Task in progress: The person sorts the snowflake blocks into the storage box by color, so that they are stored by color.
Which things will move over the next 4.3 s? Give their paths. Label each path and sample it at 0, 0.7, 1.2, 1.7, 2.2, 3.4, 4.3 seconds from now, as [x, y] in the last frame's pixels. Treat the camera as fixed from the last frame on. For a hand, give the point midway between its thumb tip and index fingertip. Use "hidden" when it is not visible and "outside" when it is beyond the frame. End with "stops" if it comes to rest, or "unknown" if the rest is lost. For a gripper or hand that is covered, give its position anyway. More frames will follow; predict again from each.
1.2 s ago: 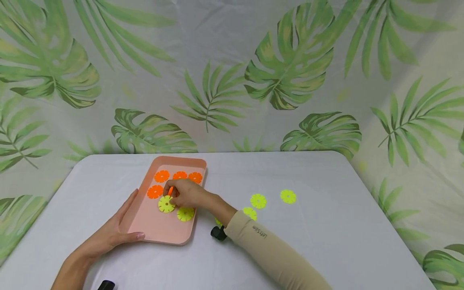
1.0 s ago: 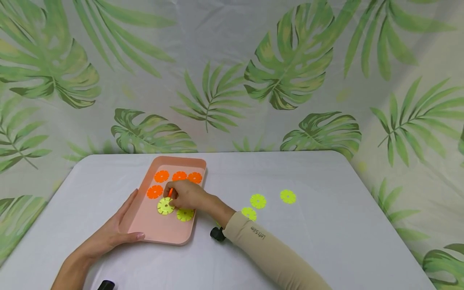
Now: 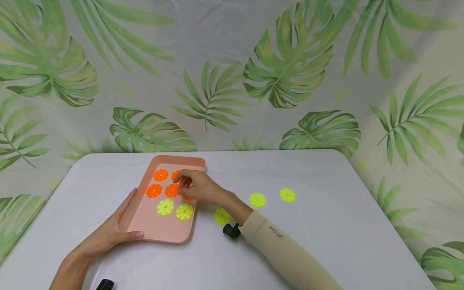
yellow snowflake block: [248, 215] [248, 215] [248, 215] [248, 215] [248, 215] [249, 215] [242, 206]
right hand: [181, 188] [206, 187] [216, 198] [225, 207] [231, 217] [251, 216] [241, 203]

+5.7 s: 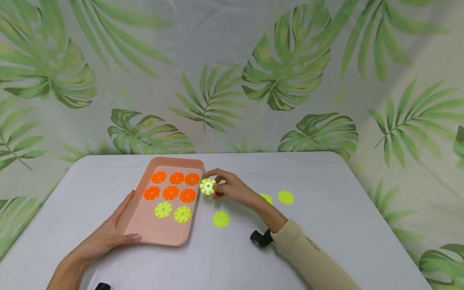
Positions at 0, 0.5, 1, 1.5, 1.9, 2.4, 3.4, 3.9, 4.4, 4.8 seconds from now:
yellow snowflake block: [208, 186] [194, 189] [184, 192] [174, 191] [163, 195] [153, 200] [145, 209] stops
right hand: [212, 181] [199, 185] [190, 188] [179, 188] [169, 193] [160, 198] [150, 206] [151, 206] [164, 195] [187, 186]

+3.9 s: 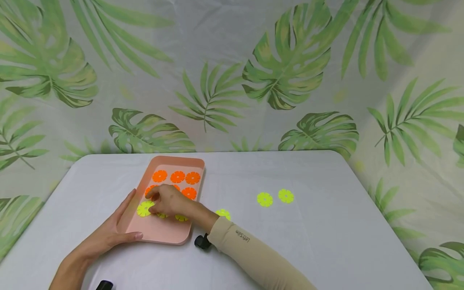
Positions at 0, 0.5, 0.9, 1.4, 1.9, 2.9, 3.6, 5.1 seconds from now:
yellow snowflake block: [223, 215] [223, 215] [223, 215] [223, 215] [223, 215] [223, 215] [221, 214] [202, 197]
right hand: [152, 205] [165, 194] [188, 184] [206, 189] [217, 198] [225, 217] [225, 215] [206, 194]

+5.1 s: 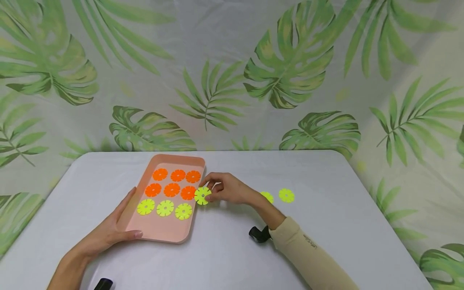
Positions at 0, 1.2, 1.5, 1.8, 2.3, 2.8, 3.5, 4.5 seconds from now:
yellow snowflake block: [202, 196] [181, 205] [182, 211] [182, 218] [182, 222] stops
right hand: [206, 193] [185, 201] [185, 207] [185, 213] [184, 215] [185, 210] [199, 196] [235, 188]

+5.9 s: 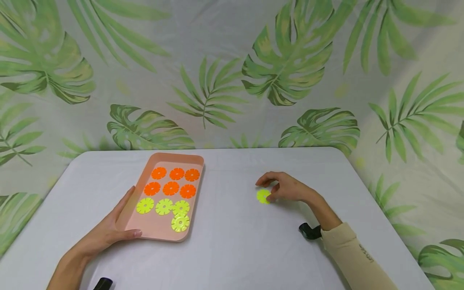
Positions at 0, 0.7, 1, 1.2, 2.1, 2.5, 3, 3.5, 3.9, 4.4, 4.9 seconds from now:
yellow snowflake block: [264, 196] [263, 194] [264, 194] [265, 195] [245, 189] [232, 188] [211, 188] [196, 191] [181, 199] [165, 210] [160, 223]
right hand: [265, 192] [263, 195] [265, 192] [266, 192] [248, 186] [235, 184] [216, 184] [201, 187] [187, 193] [173, 206] [166, 217]

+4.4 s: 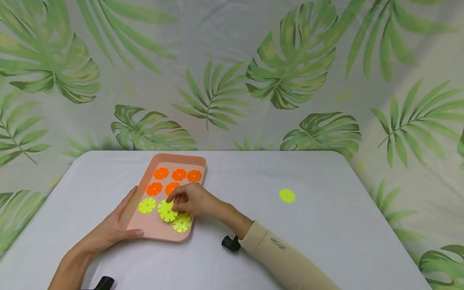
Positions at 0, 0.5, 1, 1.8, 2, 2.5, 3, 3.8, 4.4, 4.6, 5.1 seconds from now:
yellow snowflake block: [167, 210] [162, 223] [161, 229] stops
right hand: [175, 207] [168, 218] [172, 214] [180, 212] [182, 207] [201, 198] [226, 188] [259, 183] [276, 184] [280, 186] [288, 193]

